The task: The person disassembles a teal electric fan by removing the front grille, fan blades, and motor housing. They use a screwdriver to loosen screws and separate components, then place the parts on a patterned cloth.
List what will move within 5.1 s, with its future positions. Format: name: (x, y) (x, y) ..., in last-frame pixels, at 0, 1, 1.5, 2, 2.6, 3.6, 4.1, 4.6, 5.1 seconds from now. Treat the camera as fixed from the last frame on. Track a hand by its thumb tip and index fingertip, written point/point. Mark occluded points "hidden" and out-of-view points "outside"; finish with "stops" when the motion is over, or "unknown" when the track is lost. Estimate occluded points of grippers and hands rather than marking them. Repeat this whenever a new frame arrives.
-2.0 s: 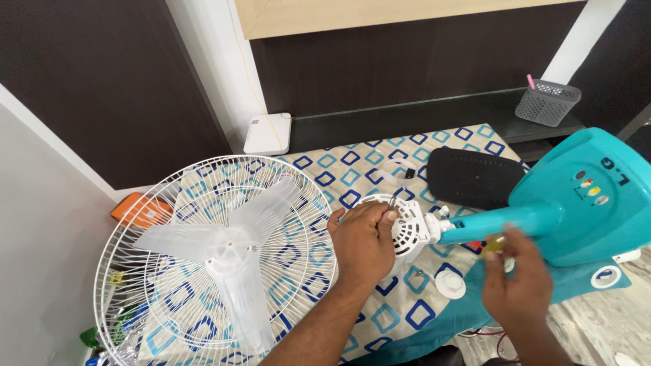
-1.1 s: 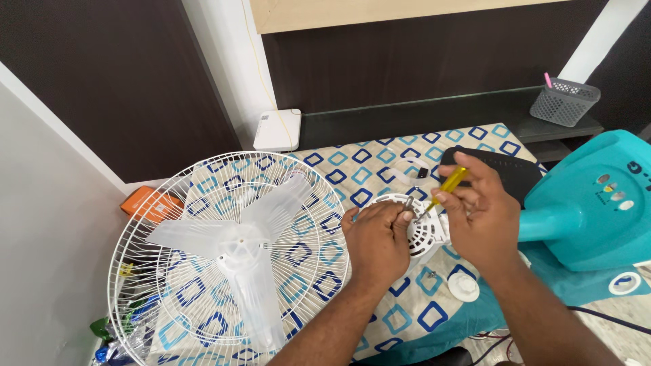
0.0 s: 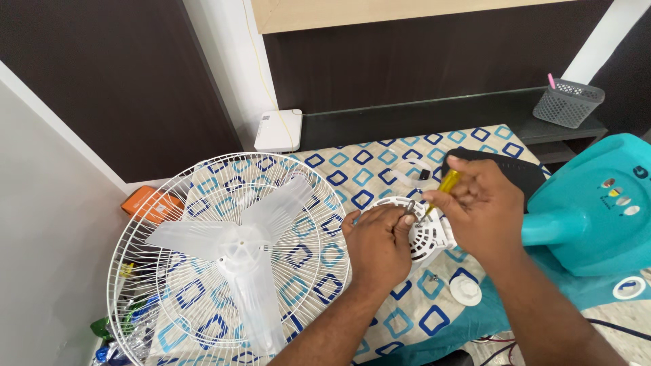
yellow-handled screwdriver: (439, 193) (434, 192) (433, 191) (437, 193) (434, 194) (450, 199) (506, 244) (478, 273) (506, 287)
right hand: (434, 194)/(450, 165) (428, 197)/(447, 167) (434, 197)/(443, 167) (436, 203)/(452, 174) (429, 201)/(446, 171) (432, 199)/(465, 176) (489, 249)/(519, 233) (479, 281)/(471, 266) (439, 286)/(430, 273)

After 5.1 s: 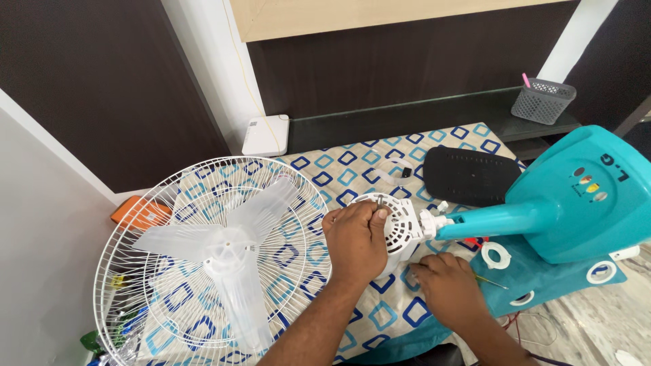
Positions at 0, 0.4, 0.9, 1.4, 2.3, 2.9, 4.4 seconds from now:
teal fan body with white motor housing: (514, 218) (513, 217) (515, 225) (517, 237) stops
small metal screw: (421, 267) (428, 264) (439, 260) (404, 257) (393, 244) (387, 255) hidden
left hand: (384, 211)/(381, 215) (383, 211)/(381, 215) (391, 245)/(390, 239) (399, 286)/(404, 277) (400, 286)/(406, 277) (401, 283)/(408, 279) (401, 280)/(409, 278)
right hand: (419, 280)/(411, 268) (417, 276)/(417, 272) (447, 267)/(451, 259) (411, 259)/(405, 252) (399, 245)/(396, 240) (396, 254)/(390, 250) (389, 255)/(397, 235)

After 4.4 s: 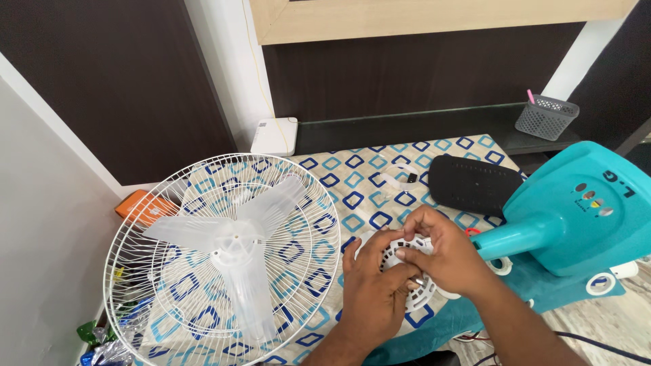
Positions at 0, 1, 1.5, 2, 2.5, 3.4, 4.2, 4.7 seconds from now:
left hand: (409, 278)/(416, 277) (414, 284)/(418, 281) (412, 293)/(421, 289) (415, 288)/(419, 284) (410, 282)/(418, 276) (404, 263)/(407, 257) (388, 213)/(389, 203) (364, 230)/(361, 203)
right hand: (396, 254)/(405, 235) (401, 261)/(398, 232) (406, 268)/(396, 234) (401, 262)/(402, 230) (424, 240)/(424, 214) (464, 280)/(452, 262) (428, 288)/(414, 274) (428, 290)/(415, 278)

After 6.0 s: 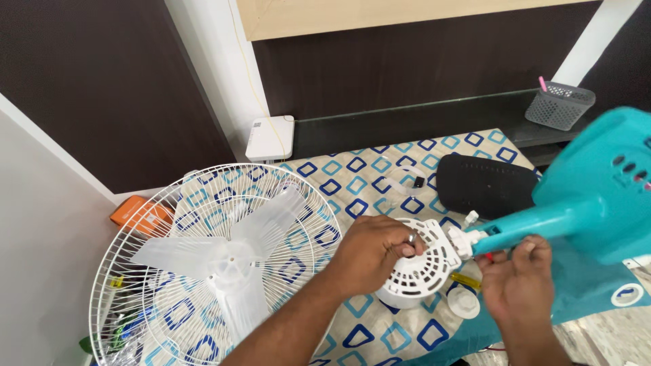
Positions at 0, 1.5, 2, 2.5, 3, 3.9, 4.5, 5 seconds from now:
teal fan body with white motor housing: (535, 223) (396, 175) (395, 178) stops
small metal screw: hidden (433, 283) (412, 291) (414, 294) hidden hidden hidden hidden
left hand: (416, 248)/(419, 251) (419, 263)/(416, 255) stops
right hand: (527, 239)/(526, 235) (436, 286)/(439, 279) (420, 298)/(421, 286) (423, 308)/(421, 297) (427, 305)/(426, 288) (424, 301)/(417, 288) (423, 299)/(418, 280) (424, 303)/(418, 288)

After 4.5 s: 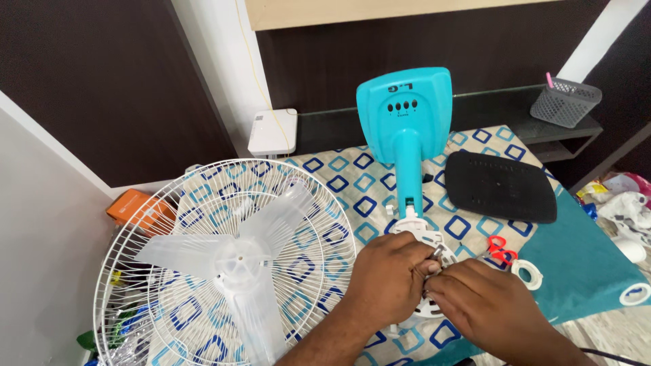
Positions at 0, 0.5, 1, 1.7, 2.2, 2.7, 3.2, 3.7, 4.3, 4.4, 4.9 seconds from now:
teal fan body with white motor housing: (408, 180) (409, 181) (410, 182) (410, 181) (407, 181) (412, 186) (415, 196) (414, 204) (411, 206) (410, 206) (409, 201)
yellow-handled screwdriver: hidden hidden hidden hidden hidden hidden (485, 283) (515, 256) (445, 240) (448, 237) (420, 240)
left hand: (438, 262)/(431, 264) (439, 264)/(431, 265) (440, 263)/(431, 266) (441, 265)/(431, 266) (436, 265)/(428, 267) (432, 262)/(428, 262) (428, 258)/(424, 258) (421, 250)/(417, 252) (417, 248)/(415, 249) (419, 248)/(413, 249) (412, 245)/(409, 246)
right hand: (438, 303)/(434, 285) (440, 308)/(434, 293) (436, 308)/(432, 294) (441, 314)/(438, 304) (437, 315)/(438, 304) (453, 308)/(440, 285) (497, 287)/(489, 264) (514, 263)/(532, 245) (443, 246)/(468, 201) (443, 243)/(468, 198) (421, 247)/(428, 206)

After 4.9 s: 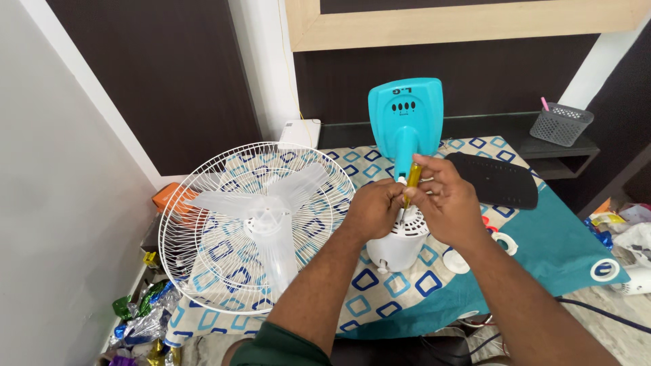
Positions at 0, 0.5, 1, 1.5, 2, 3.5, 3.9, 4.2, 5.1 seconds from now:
left hand: (407, 197)/(405, 200) (407, 198)/(405, 200) (406, 198)/(405, 200) (408, 199)/(401, 203) (407, 198)/(408, 197) (410, 198)/(405, 201) (409, 198)/(408, 199) (408, 204)/(409, 201) (422, 174)/(422, 168)
right hand: (412, 192)/(418, 159) (411, 186)/(415, 165) (412, 179)/(414, 161) (409, 176)/(423, 165) (412, 184)/(419, 165) (416, 183)/(423, 162) (402, 191)/(407, 163) (414, 190)/(415, 165) (413, 207)/(421, 198)

